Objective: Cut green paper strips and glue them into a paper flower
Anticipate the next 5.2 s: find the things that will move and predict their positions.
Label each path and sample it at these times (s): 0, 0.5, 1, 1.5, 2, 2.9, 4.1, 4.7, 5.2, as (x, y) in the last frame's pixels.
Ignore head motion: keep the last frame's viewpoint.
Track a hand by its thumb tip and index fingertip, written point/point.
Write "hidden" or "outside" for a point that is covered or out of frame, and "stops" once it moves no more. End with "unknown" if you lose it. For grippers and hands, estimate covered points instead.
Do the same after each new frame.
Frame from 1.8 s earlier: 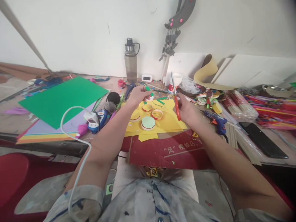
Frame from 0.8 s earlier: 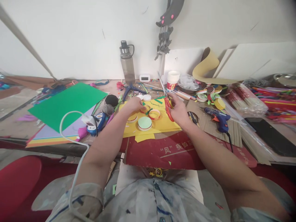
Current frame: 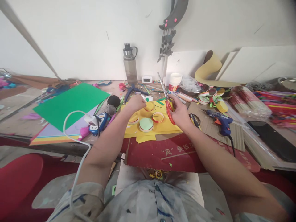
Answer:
red and yellow handled scissors: (167, 102) (166, 108) (164, 115) (164, 115) (164, 115) hidden (165, 107) stops
yellow round cap with green paper tab: (149, 106) (143, 95) (144, 92) (148, 93) (149, 92) (148, 93) (147, 88) stops
left hand: (143, 106)/(144, 108) (141, 93)/(140, 92) (143, 90)/(142, 89) (146, 92)/(146, 89) (147, 92)/(146, 90) (146, 91)/(145, 90) stops

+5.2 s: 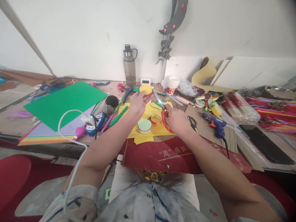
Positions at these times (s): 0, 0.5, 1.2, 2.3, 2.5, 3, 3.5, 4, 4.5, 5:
red and yellow handled scissors: (163, 109) (178, 101) (174, 102) (172, 113) (175, 121) (175, 121) (175, 121) (175, 121) (170, 111) (167, 115)
yellow round cap with green paper tab: (146, 90) (149, 92) (160, 102) (147, 105) (145, 107) (144, 109) stops
small green paper strip: hidden hidden hidden hidden hidden hidden (157, 105) (155, 100) (152, 95) (153, 93)
left hand: (146, 91)/(145, 90) (149, 92)/(149, 91) (161, 103)/(159, 102) (147, 103)/(145, 100) (145, 106)/(144, 103) (145, 104)/(139, 104) (158, 99)/(158, 105) (159, 100)/(154, 101) (154, 94)/(150, 97) (157, 90)/(152, 96)
right hand: (166, 114)/(166, 109) (167, 101)/(170, 96) (162, 105)/(168, 98) (164, 110)/(163, 108) (153, 116)/(149, 113) (154, 111)/(155, 111) (158, 107)/(159, 109) (168, 103)/(168, 104) (171, 110)/(172, 103) unknown

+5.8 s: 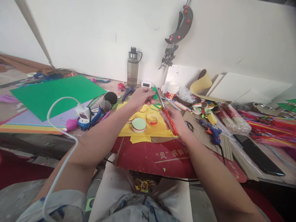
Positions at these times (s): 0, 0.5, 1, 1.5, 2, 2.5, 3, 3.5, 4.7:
small green paper strip: (154, 93) (155, 93) (154, 88) (151, 92) (149, 94) (149, 94) (149, 94) (149, 93) (153, 89)
left hand: (158, 92)/(153, 95) (159, 92)/(153, 95) (156, 90)/(151, 93) (151, 93)/(146, 92) (148, 95)/(145, 93) (148, 95)/(145, 94) (147, 96)/(146, 94) (148, 95)/(146, 93) (155, 91)/(150, 92)
right hand: (156, 111)/(162, 116) (157, 112)/(161, 116) (159, 107)/(167, 113) (157, 111)/(167, 118) (155, 115)/(166, 120) (155, 115)/(166, 121) (155, 115)/(167, 121) (155, 114)/(166, 119) (158, 109)/(166, 116)

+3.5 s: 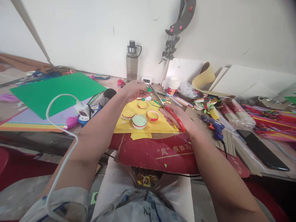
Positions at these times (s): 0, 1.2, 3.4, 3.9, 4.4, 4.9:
red and yellow handled scissors: (165, 107) (168, 104) (171, 105) (170, 105) (172, 106) (167, 114)
small green paper strip: (149, 89) (153, 85) (159, 89) (159, 90) (155, 86) (155, 92)
left hand: (148, 91)/(146, 89) (155, 87)/(150, 87) (162, 92)/(156, 93) (163, 94)/(159, 94) (157, 90)/(153, 93) (158, 95)/(151, 98)
right hand: (155, 110)/(166, 115) (159, 105)/(167, 111) (159, 103)/(164, 111) (159, 104)/(162, 111) (161, 104)/(164, 108) (166, 116)/(169, 114)

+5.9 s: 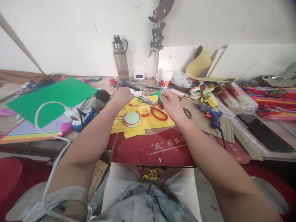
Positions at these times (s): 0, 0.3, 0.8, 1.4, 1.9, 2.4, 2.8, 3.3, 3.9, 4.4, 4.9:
yellow round cap with green paper tab: (134, 102) (134, 102) (136, 104) (136, 99) (156, 86) (149, 89) (150, 91) (151, 91) (150, 90) (148, 89) (141, 92)
small green paper strip: (159, 95) (158, 96) (155, 97) (155, 97) (161, 89) (164, 89) (153, 95) (155, 94) (155, 95) (153, 93) (156, 93)
left hand: (133, 96)/(130, 95) (133, 103)/(132, 100) (134, 105)/(133, 101) (130, 98)/(130, 98) (150, 87)/(149, 81) (149, 92)/(147, 89) (151, 94)/(147, 90) (153, 92)/(147, 89) (155, 92)/(148, 89) (152, 92)/(147, 89) (145, 93)/(138, 92)
right hand: (157, 95)/(160, 97) (157, 98)/(158, 99) (154, 100)/(156, 101) (156, 100)/(156, 102) (157, 91)/(161, 93) (162, 89)/(164, 93) (153, 97)/(160, 95) (153, 96)/(159, 95) (159, 87)/(161, 94) (151, 95)/(156, 101) (158, 97)/(160, 101)

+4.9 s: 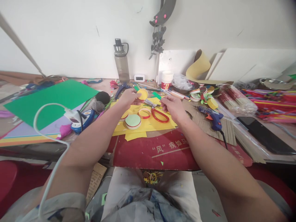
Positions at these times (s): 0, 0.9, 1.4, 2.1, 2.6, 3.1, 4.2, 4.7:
red and yellow handled scissors: (155, 109) (155, 109) (154, 108) (155, 99) (153, 100) stops
yellow round cap with green paper tab: (142, 94) (137, 104) stops
small green paper strip: (157, 96) (151, 93) (144, 88) (142, 81) (145, 84) stops
left hand: (146, 95)/(139, 94) (154, 89)/(148, 92) (145, 82)/(139, 86) (142, 82)/(139, 81) (147, 86)/(143, 84) (149, 83)/(142, 87) (149, 85)/(143, 89) (148, 86)/(143, 88)
right hand: (159, 99)/(162, 103) (156, 102)/(158, 106) (160, 113)/(161, 108) (155, 110)/(152, 99) (151, 112)/(149, 101) stops

